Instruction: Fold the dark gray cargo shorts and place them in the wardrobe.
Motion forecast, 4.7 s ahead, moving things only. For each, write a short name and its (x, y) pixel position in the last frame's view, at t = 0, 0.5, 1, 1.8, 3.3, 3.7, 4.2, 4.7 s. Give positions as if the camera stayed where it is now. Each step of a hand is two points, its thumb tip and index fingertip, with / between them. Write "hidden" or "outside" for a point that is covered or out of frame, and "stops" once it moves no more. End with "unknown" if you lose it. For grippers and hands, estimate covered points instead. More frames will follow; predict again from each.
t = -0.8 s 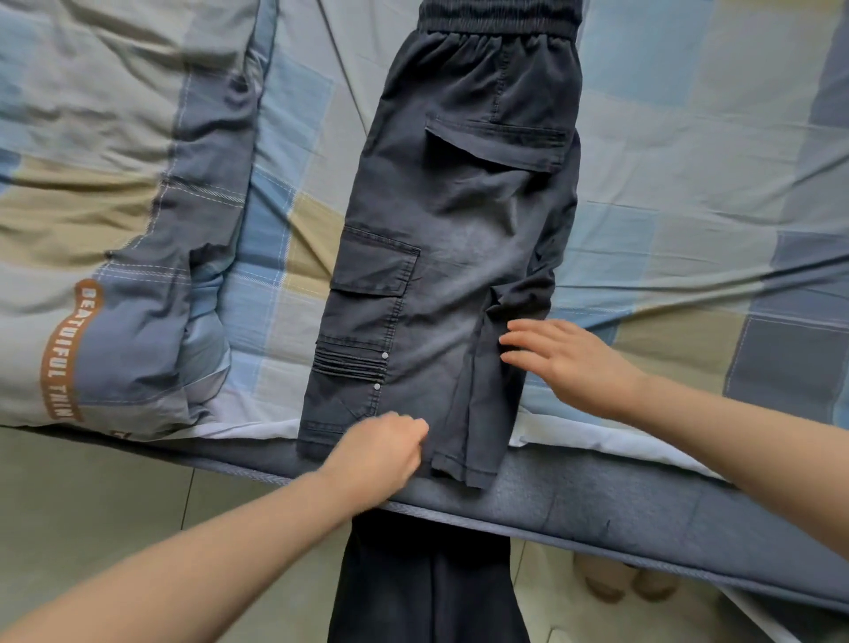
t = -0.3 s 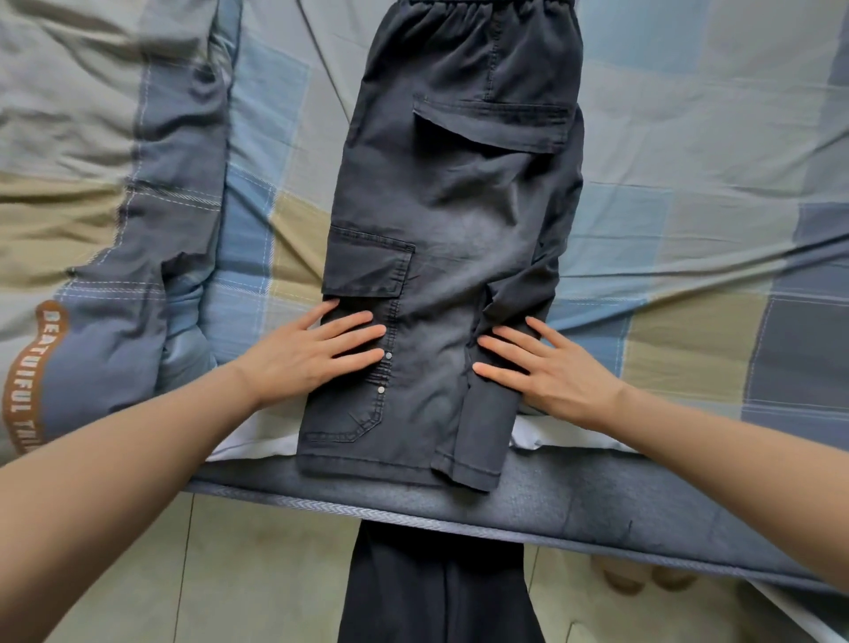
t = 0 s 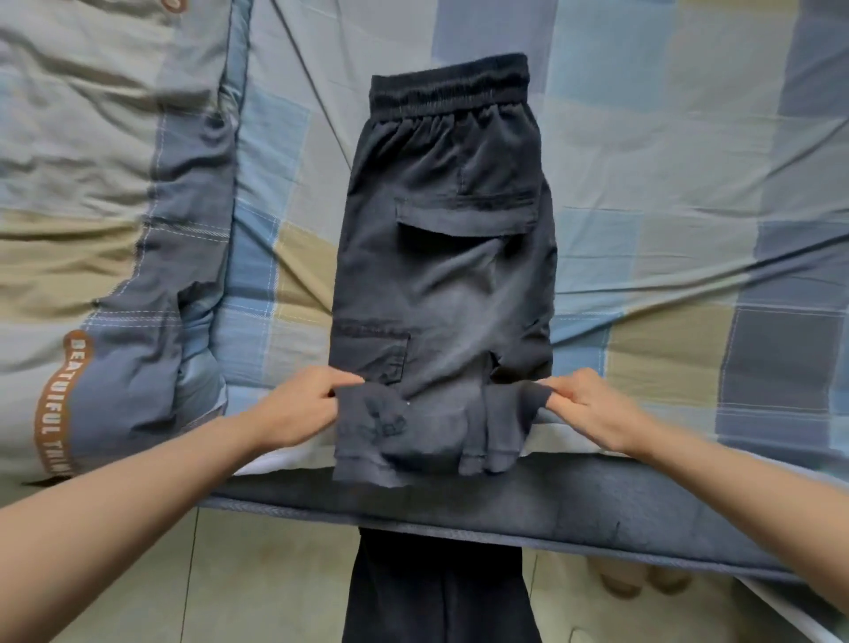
dark gray cargo shorts: (444, 278) (448, 289) (449, 302) (458, 383) (453, 351) (585, 420) hidden hidden
left hand: (379, 392)/(381, 404) (347, 383)/(338, 410) (314, 400)/(336, 362) (325, 471)/(398, 456) (365, 325)/(346, 328) (411, 382)/(380, 368) unknown
right hand: (533, 397)/(526, 403) (548, 397)/(559, 421) (601, 395)/(571, 349) (582, 454)/(525, 458) (538, 323)/(527, 328) (796, 398)/(747, 373) unknown

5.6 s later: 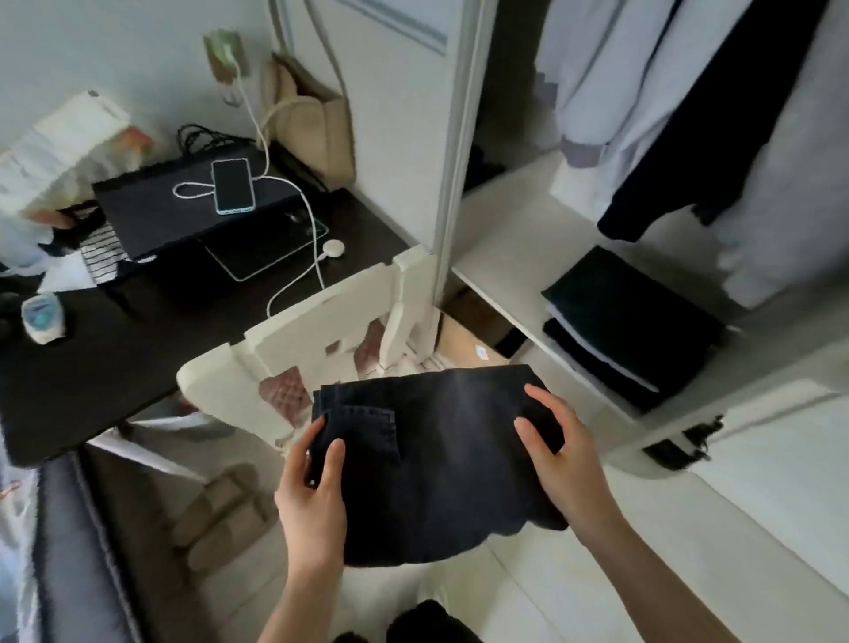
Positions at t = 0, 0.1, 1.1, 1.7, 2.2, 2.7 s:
dark gray cargo shorts: (438, 461) (480, 442) (637, 307) (642, 309) stops
left hand: (338, 440)/(327, 415) (389, 408)/(381, 384) (579, 278)/(578, 267) (599, 274)/(588, 281) (574, 328)/(616, 302) (568, 294)/(612, 290)
right hand: (517, 419)/(522, 383) (560, 412)/(565, 381) (673, 349)/(697, 346) (642, 360)/(686, 325) (652, 377)/(665, 319) (654, 375)/(670, 322)

